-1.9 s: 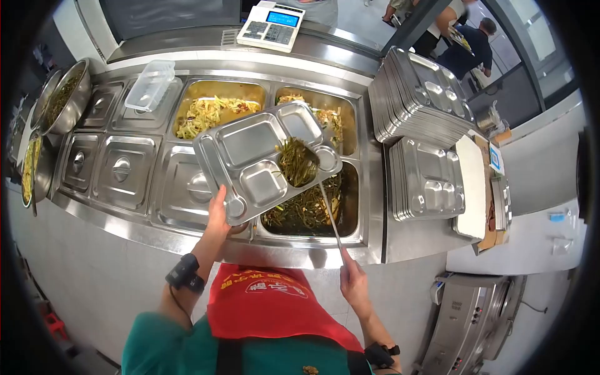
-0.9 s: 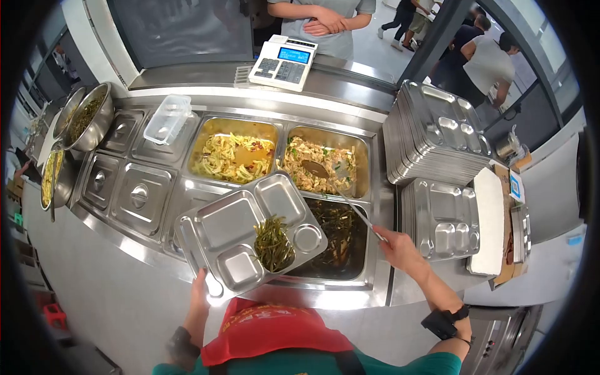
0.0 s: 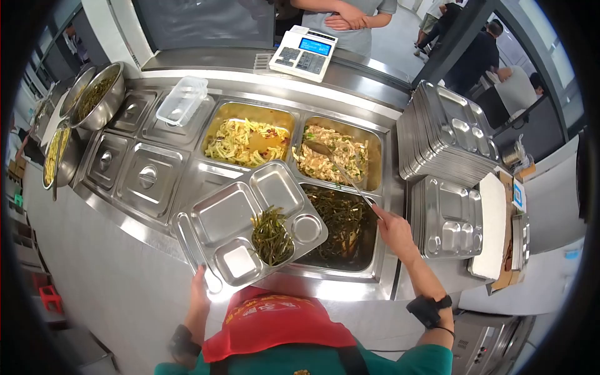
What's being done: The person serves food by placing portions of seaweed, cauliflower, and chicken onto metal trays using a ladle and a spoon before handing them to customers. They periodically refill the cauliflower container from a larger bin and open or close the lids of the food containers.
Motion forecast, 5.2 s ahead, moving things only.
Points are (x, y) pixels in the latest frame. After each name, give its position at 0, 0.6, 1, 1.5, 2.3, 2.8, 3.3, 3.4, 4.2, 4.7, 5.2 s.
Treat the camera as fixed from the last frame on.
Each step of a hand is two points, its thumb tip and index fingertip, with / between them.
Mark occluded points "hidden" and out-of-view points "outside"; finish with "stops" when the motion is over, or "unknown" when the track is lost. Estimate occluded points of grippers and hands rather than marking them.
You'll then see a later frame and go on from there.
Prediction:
long-handled steel ladle: (349, 179) (345, 180) (359, 173) (366, 184) (368, 200) (357, 216) (349, 200) (336, 182) (274, 165) (307, 208) (306, 254)
steel compartment meal tray: (249, 227) (257, 225) (264, 220) (267, 212) (276, 206) (279, 202) (281, 208) (279, 207) (285, 213) (282, 205) (275, 201)
left hand: (199, 267)/(208, 263) (206, 259)/(213, 257) (212, 253)/(219, 251) (214, 237)/(219, 236) (220, 229)/(223, 230) (227, 223)/(228, 223) (230, 228)/(234, 227) (232, 229)/(239, 228) (245, 236)/(252, 235) (227, 218)/(242, 221) (217, 216)/(230, 218)
right hand: (382, 221)/(375, 206) (369, 212)/(362, 196) (384, 213)/(378, 195) (390, 226)/(387, 212) (382, 228)/(378, 217) (383, 267)/(379, 250) (383, 264)/(381, 247) (371, 234)/(368, 215) (301, 189)/(298, 178) (362, 251)/(352, 233) (352, 315)/(347, 300)

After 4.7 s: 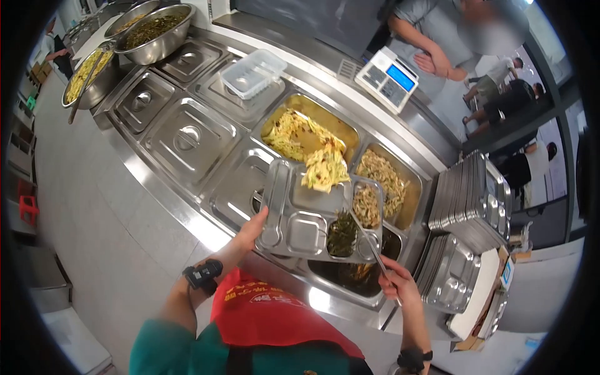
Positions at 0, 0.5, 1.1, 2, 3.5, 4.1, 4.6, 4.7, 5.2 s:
long-handled steel ladle: (359, 228) (340, 264) (371, 275) (311, 144) (346, 267) (367, 291) (369, 292) (352, 311) (366, 271)
steel compartment meal tray: (321, 212) (317, 207) (370, 124) (383, 49) hidden hidden hidden hidden hidden
steel compartment meal tray: (453, 275) (453, 275) (453, 275) (453, 275) (453, 275) (456, 292) (432, 314) (417, 296) (288, 249)
left hand: (265, 207)/(274, 213) (258, 203)/(266, 208) (308, 108)/(321, 112) (334, 47)/(346, 56) (277, 240)/(269, 247) (366, 284)/(363, 288) (390, 293)/(384, 286) (363, 280)/(359, 275) (217, 270)/(226, 266)
right hand: (387, 275)/(382, 258) (355, 325)/(356, 311) (353, 330)/(356, 319) (325, 181)/(323, 164) (348, 314)/(350, 305) (425, 303)/(429, 296) (370, 342)/(375, 338) (355, 330)/(360, 322) (377, 309)/(378, 296)

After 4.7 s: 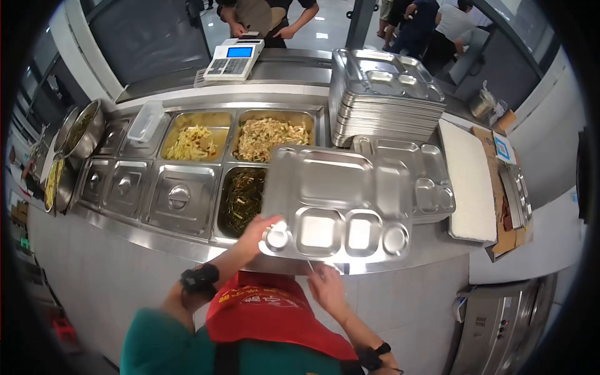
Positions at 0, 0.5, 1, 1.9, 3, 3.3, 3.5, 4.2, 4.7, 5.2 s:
long-handled steel ladle: (308, 262) (308, 215) (303, 246) (304, 240) (302, 213) (298, 233) (286, 241) (290, 205) (313, 169) (306, 172)
steel compartment meal tray: (336, 202) (189, 212) (198, 208) (197, 183) (224, 189) (216, 177) (213, 174) (218, 191) (214, 200) (220, 197)
left hand: (276, 216)/(278, 216) (159, 258)/(167, 255) (167, 250)/(177, 248) (172, 219)/(180, 215) (192, 215)/(200, 214) (179, 208)/(188, 208) (180, 203)/(189, 204) (185, 219)/(195, 218) (178, 231)/(188, 230) (180, 234)/(187, 234)
right hand: (314, 281)/(307, 268) (335, 249)/(328, 233) (320, 285)/(316, 271) (322, 286)/(319, 270) (304, 280)/(307, 262) (308, 273)/(307, 258) (311, 279)/(305, 264) (305, 262)/(298, 244) (327, 200)/(322, 188) (311, 177)/(307, 171)

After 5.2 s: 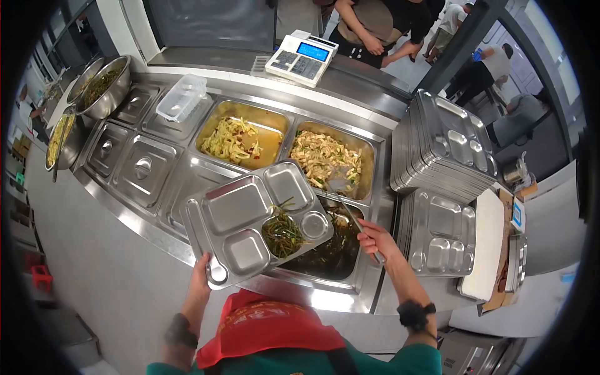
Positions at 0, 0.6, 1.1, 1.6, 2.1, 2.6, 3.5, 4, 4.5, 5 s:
long-handled steel ladle: (352, 216) (357, 220) (316, 221) (240, 159) (243, 162) (265, 201) (328, 242) (336, 274) (370, 280) (353, 264)
steel compartment meal tray: (257, 222) (264, 204) (256, 205) (239, 208) (235, 201) (246, 201) (249, 179) (291, 100) (345, 55) (427, 70)
steel compartment meal tray: (443, 233) (443, 233) (443, 233) (443, 233) (443, 233) (443, 233) (443, 233) (443, 233) (453, 245) (412, 262)
left hand: (204, 254)/(212, 253) (213, 223)/(218, 227) (217, 221)/(220, 224) (217, 226)/(225, 228) (212, 220)/(220, 225) (204, 208)/(221, 216) (198, 186)/(216, 189) (217, 101)/(233, 99) (264, 47)/(276, 46) (370, 241)/(370, 239)
right hand: (365, 229)/(359, 219) (374, 250)/(370, 236) (342, 274)/(340, 257) (257, 173)/(257, 166) (265, 184)/(264, 174) (303, 244)/(299, 226) (326, 319)/(332, 302) (351, 302)/(354, 290) (433, 274)/(436, 269) (375, 293)/(382, 286)

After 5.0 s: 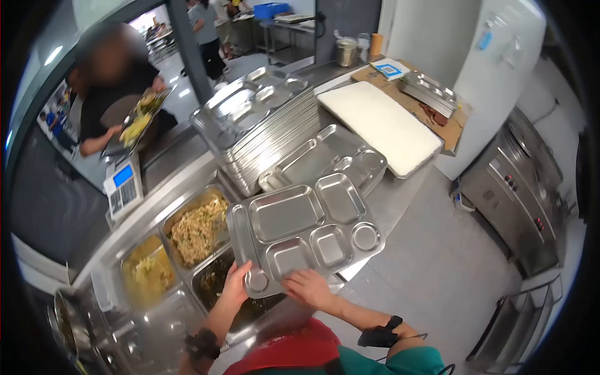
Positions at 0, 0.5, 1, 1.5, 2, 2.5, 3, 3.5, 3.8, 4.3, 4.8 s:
long-handled steel ladle: (262, 284) (252, 282) (255, 292) (274, 325) (283, 316) (280, 317) (242, 319) (231, 320) (226, 304) (222, 233) (218, 244)
steel compartment meal tray: (305, 232) (166, 291) (168, 335) (182, 318) (179, 313) (177, 317) (180, 313) (189, 311) stops
left hand: (245, 261)/(250, 257) (157, 342)/(163, 335) outside/(178, 370) (182, 362)/(187, 354) (181, 355)/(186, 348) (181, 356)/(186, 350) (179, 345)/(185, 339) (185, 345)/(192, 338) (184, 344)/(191, 338) (189, 351)/(196, 345) (189, 351)/(195, 346)
right hand: (290, 292)/(286, 284) (299, 303)/(283, 292) (299, 316)/(286, 307) (298, 338)/(290, 328) (311, 330)/(302, 319) (315, 333)/(306, 325) (288, 351)/(273, 338) (272, 349)/(254, 340) (272, 338)/(257, 328) (228, 239)/(224, 233) (230, 252)/(226, 246)

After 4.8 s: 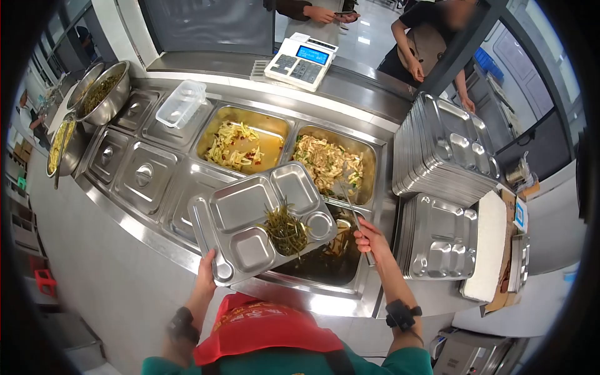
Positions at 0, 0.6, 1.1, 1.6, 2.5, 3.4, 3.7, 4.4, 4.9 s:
long-handled steel ladle: (352, 208) (346, 234) (334, 206) (248, 168) (262, 162) (324, 265) (382, 246) (323, 281) (331, 279)
steel compartment meal tray: (261, 222) (274, 216) (271, 219) (261, 218) (259, 214) (288, 211) (294, 164) (318, 83) (321, 76)
left hand: (213, 251)/(218, 249) (224, 238)/(227, 237) (225, 239)/(231, 238) (227, 242)/(235, 241) (215, 228)/(226, 231) (224, 224)/(241, 223) (228, 180)/(245, 178) (258, 88)/(273, 84) (263, 77)/(275, 76)
right hand: (361, 228)/(359, 218) (362, 274)/(360, 258) (359, 257)/(355, 239) (262, 175)/(261, 173) (279, 195)/(277, 182) (359, 314)/(355, 301) (385, 310)/(388, 297) (341, 304)/(346, 295) (392, 291)/(412, 282)

